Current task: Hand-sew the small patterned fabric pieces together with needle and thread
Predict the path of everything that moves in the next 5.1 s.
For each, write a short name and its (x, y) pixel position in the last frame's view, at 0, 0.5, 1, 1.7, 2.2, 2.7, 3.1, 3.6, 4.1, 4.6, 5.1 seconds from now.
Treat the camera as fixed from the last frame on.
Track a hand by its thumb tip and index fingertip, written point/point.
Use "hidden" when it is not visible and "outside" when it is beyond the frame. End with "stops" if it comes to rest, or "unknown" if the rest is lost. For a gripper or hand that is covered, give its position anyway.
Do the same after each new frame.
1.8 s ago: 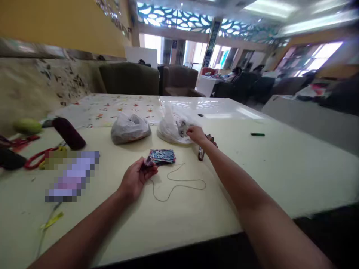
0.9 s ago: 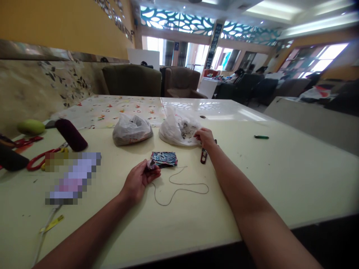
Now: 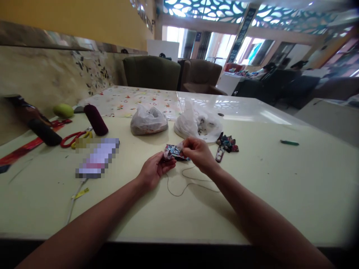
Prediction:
small wad of stuffing: (181, 147) (171, 155) hidden hidden hidden hidden hidden hidden hidden hidden hidden
left hand: (164, 153)/(169, 154) (167, 154)/(171, 156) (169, 153)/(172, 157) (166, 153)/(171, 155) (169, 152)/(171, 151) (172, 155)/(175, 154) (170, 154)/(173, 153) (176, 162)/(175, 152) (174, 159)/(173, 153) (175, 159)/(172, 152) (176, 162)/(175, 155)
right hand: (184, 151)/(187, 151) (177, 157)/(172, 157) (172, 162)/(167, 163) (174, 164)/(164, 159) (175, 155)/(173, 152) (174, 156)/(171, 157) (175, 162)/(169, 160) (175, 161)/(168, 159) (178, 160)/(168, 156) (176, 155)/(173, 151) (174, 158)/(169, 158)

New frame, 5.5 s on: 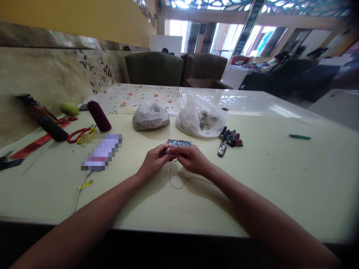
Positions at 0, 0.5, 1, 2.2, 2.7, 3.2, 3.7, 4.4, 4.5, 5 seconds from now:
small patterned fabric piece: (169, 150) (169, 148) (165, 146) (169, 150) (166, 148) (167, 148) (164, 146) (151, 144) (152, 143) (158, 147)
needle and thread: (182, 187) (182, 187) (182, 187) (182, 187) (182, 187) (182, 187) (182, 187) (175, 172) (174, 171) (179, 175)
left hand: (176, 155)/(175, 149) (175, 153)/(173, 145) (172, 150)/(169, 145) (175, 157)/(174, 148) (172, 150)/(172, 150) (169, 147)/(172, 150) (163, 142)/(165, 148) (153, 139)/(154, 146) (152, 139)/(154, 146) (157, 140)/(158, 151)
right hand: (178, 156)/(169, 155) (174, 152)/(174, 151) (179, 144)/(182, 146) (172, 155)/(167, 152) (172, 152)/(166, 151) (172, 153)/(166, 148) (180, 140)/(174, 138) (174, 156)/(173, 160) (171, 156)/(170, 160) (176, 147)/(175, 151)

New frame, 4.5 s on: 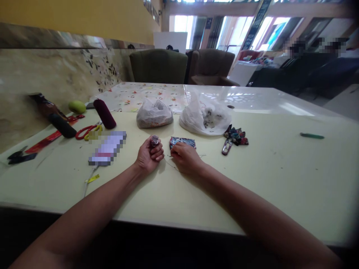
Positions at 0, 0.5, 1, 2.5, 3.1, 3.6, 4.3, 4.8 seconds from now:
small patterned fabric piece: (155, 140) (161, 144) (171, 149) (129, 128) (126, 127) (161, 145) (168, 155) (167, 154)
needle and thread: (176, 168) (182, 171) (179, 166) (188, 161) (190, 163) (196, 160) (176, 158) (175, 162)
left hand: (155, 136)/(157, 143) (160, 137)/(161, 148) (171, 142)/(170, 155) (130, 127)/(131, 129) (129, 123)/(127, 126) (157, 140)/(162, 144) (169, 147)/(171, 155) (168, 146)/(169, 155)
right hand: (174, 154)/(172, 157) (179, 144)/(178, 148) (177, 145)/(175, 149) (179, 153)/(183, 153) (182, 143)/(186, 147) (186, 136)/(186, 141) (174, 150)/(171, 152) (176, 152)/(169, 155)

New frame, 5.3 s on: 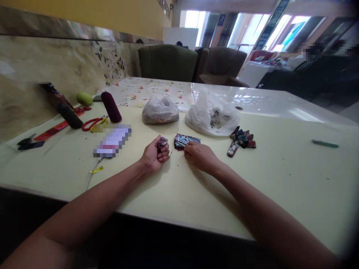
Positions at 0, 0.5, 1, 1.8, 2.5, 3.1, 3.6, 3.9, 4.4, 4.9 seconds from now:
small patterned fabric piece: (162, 143) (162, 141) (161, 140) (163, 141) (166, 144) (174, 150) (175, 150) (178, 148) (177, 145) (175, 144)
needle and thread: (172, 152) (172, 153) (172, 153) (190, 161) (197, 160) (189, 160) (181, 156) (189, 162) stops
left hand: (162, 136)/(163, 144) (161, 135)/(161, 144) (160, 133)/(160, 142) (162, 135)/(161, 144) (165, 138)/(165, 146) (175, 141)/(174, 153) (176, 140)/(176, 151) (178, 140)/(179, 146) (181, 145)/(182, 141) (182, 149)/(178, 135)
right hand: (189, 153)/(188, 157) (182, 162)/(182, 167) (179, 152)/(177, 155) (187, 142)/(187, 145) (194, 138)/(193, 141) (183, 144)/(178, 147) (177, 154)/(177, 156) (182, 146)/(179, 146) (181, 149)/(178, 151) (181, 147)/(177, 149)

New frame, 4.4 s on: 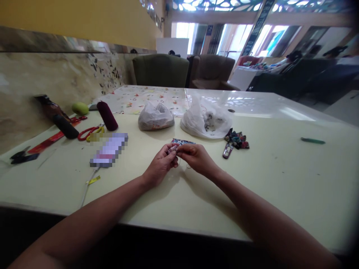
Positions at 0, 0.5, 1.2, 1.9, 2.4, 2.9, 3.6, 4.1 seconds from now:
small patterned fabric piece: (173, 150) (171, 149) (172, 151) (177, 153) (180, 154) (170, 151) (174, 155) (173, 150)
left hand: (177, 151)/(178, 146) (178, 154)/(174, 141) (179, 152)/(179, 147) (181, 153)/(184, 150) (181, 155)/(177, 168) (167, 142)/(169, 152) (173, 146)/(177, 152) (172, 145)/(174, 147)
right hand: (177, 154)/(174, 156) (177, 152)/(173, 155) (176, 155)/(168, 157) (178, 155)/(180, 157) (180, 153)/(185, 157) (177, 151)/(174, 150) (170, 160)/(172, 166) (176, 148)/(176, 150)

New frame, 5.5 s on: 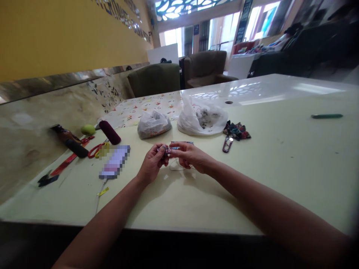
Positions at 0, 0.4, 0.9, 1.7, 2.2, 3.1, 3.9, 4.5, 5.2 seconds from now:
left hand: (166, 147)/(167, 148) (163, 145)/(162, 147) (167, 149)/(168, 150) (174, 156)/(173, 152) (173, 155)/(171, 150) stops
right hand: (170, 153)/(170, 151) (172, 153)/(173, 157) unknown

